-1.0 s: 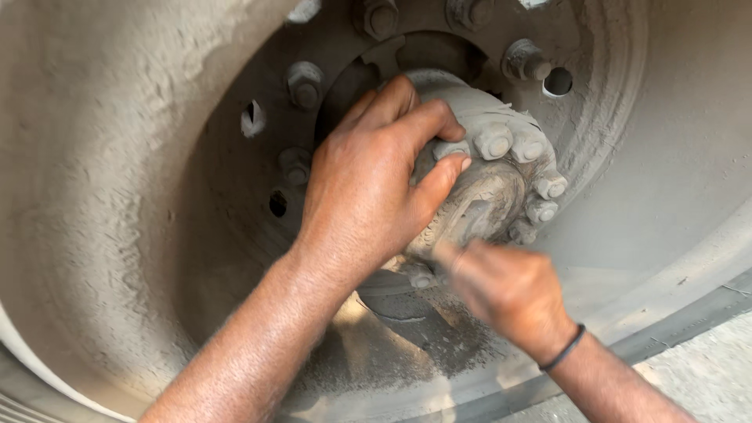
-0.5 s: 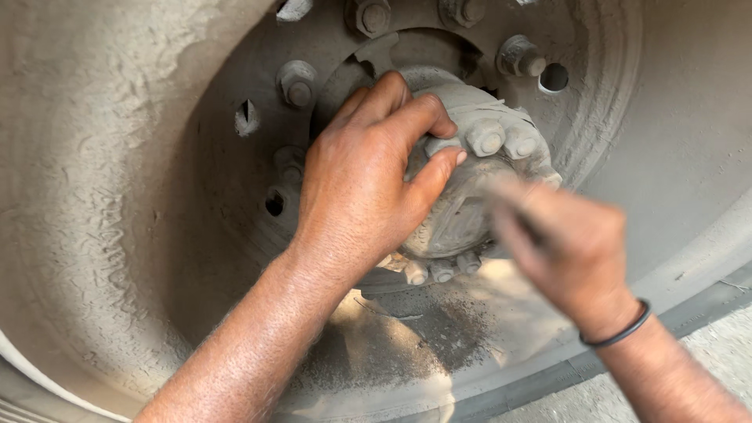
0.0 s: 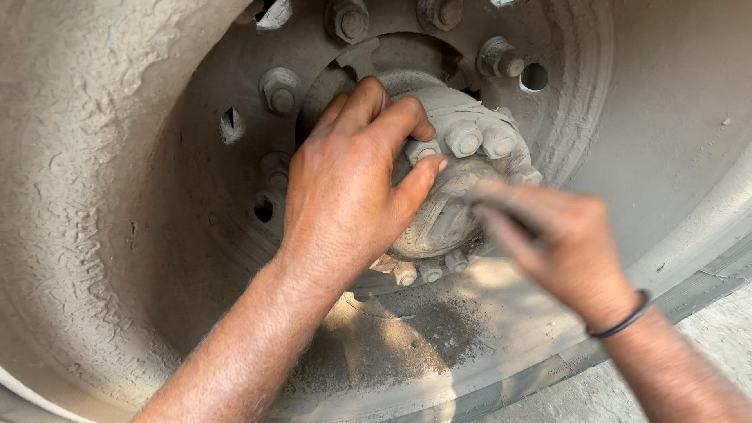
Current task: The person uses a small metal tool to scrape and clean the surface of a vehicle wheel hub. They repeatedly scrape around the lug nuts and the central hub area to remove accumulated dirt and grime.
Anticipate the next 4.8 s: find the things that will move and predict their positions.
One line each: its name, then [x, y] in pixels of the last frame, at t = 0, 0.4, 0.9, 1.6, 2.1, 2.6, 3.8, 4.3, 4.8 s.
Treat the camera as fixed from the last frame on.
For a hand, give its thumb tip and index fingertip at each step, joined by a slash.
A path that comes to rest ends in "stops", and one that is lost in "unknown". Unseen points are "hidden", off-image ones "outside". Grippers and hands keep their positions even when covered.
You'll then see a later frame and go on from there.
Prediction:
thin metal scraper blade: [493, 209] [497, 205] [448, 231] [496, 214] [509, 234] [497, 204] [455, 232] [441, 260] [436, 247]
right hand: [481, 206]/[477, 189] [484, 211]/[480, 188] [475, 236]/[466, 217] [490, 218]/[486, 201] [494, 235]/[488, 221] [499, 220]/[497, 202] [461, 248]/[474, 235] [449, 256]/[439, 278] [439, 248]/[424, 273]

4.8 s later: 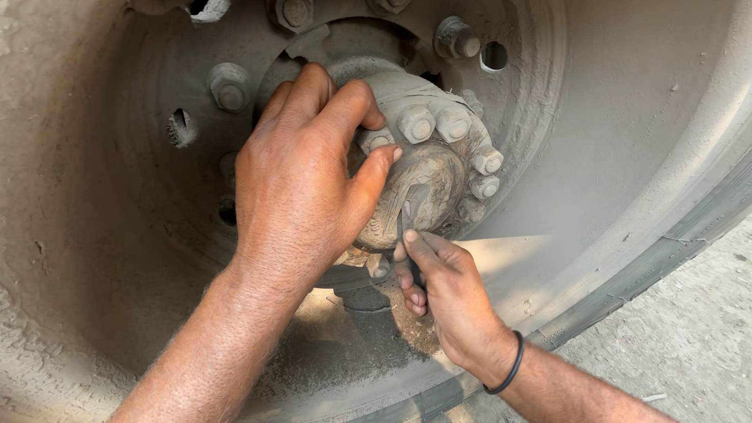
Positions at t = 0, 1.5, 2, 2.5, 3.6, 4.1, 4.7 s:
thin metal scraper blade: [408, 239] [394, 257] [423, 254] [466, 178] [446, 202] [410, 226] [424, 231]
right hand: [411, 239]/[397, 266] [403, 245]/[387, 266] [424, 238]/[407, 252] [466, 185]/[483, 178] [443, 216]/[439, 202] [426, 230]/[426, 208] [429, 234]/[427, 220]

